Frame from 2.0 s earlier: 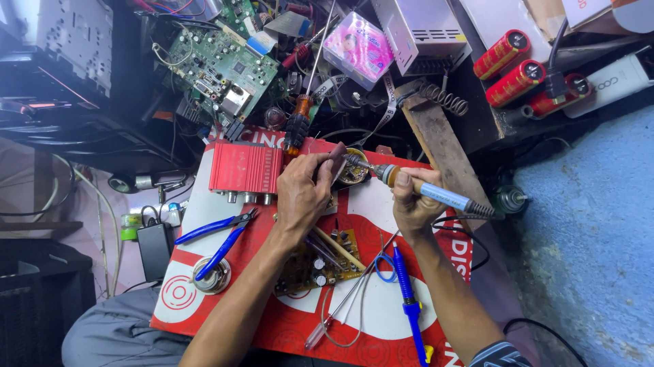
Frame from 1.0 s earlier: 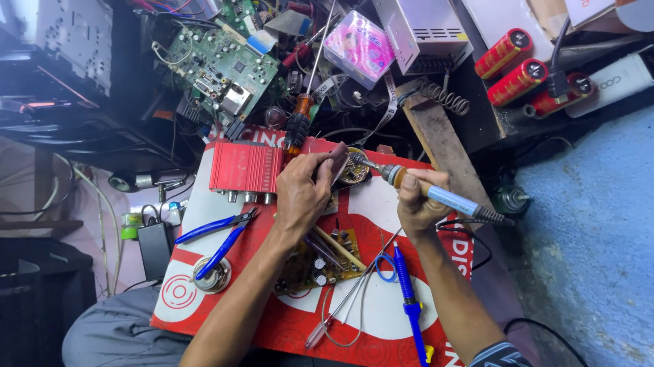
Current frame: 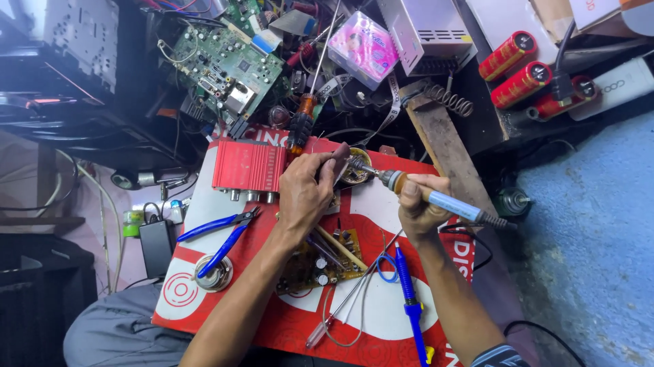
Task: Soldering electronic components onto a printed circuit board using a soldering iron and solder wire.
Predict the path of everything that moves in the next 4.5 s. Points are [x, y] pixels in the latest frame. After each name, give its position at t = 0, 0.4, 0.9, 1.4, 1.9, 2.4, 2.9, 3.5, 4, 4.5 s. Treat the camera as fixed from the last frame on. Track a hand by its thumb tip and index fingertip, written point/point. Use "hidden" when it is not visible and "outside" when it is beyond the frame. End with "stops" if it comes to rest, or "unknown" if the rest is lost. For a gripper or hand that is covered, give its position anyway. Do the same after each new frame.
soldering iron with blue and orange handle: [421, 193] [427, 177] [438, 156] [434, 155] [428, 155] stops
folded maroon sandpaper: [339, 160] [341, 161] [344, 167] [355, 197] stops
left hand: [332, 161]/[334, 159] [333, 163]/[334, 159] [329, 165]/[323, 150] [334, 162]/[337, 159] [335, 159]/[336, 160] [341, 161]/[342, 164] stops
right hand: [407, 181]/[407, 180] [421, 167]/[419, 167] [459, 146]/[434, 153] [457, 142]/[433, 151] [446, 144]/[430, 149] stops

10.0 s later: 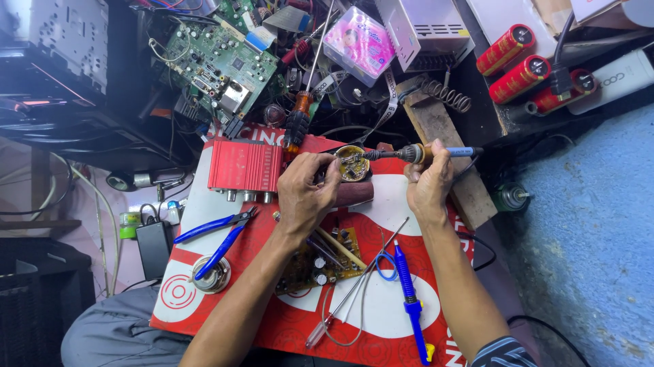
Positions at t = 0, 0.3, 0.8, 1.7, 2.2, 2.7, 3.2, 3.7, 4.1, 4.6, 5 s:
right hand: [435, 141]/[423, 148] [436, 141]/[424, 149] [436, 140]/[424, 148] [436, 141]/[424, 149] [436, 142]/[425, 150] [436, 137]/[422, 150] [443, 135]/[425, 141] [446, 134]/[426, 145] [448, 136]/[435, 154] [443, 136]/[433, 156] [443, 136]/[433, 155]

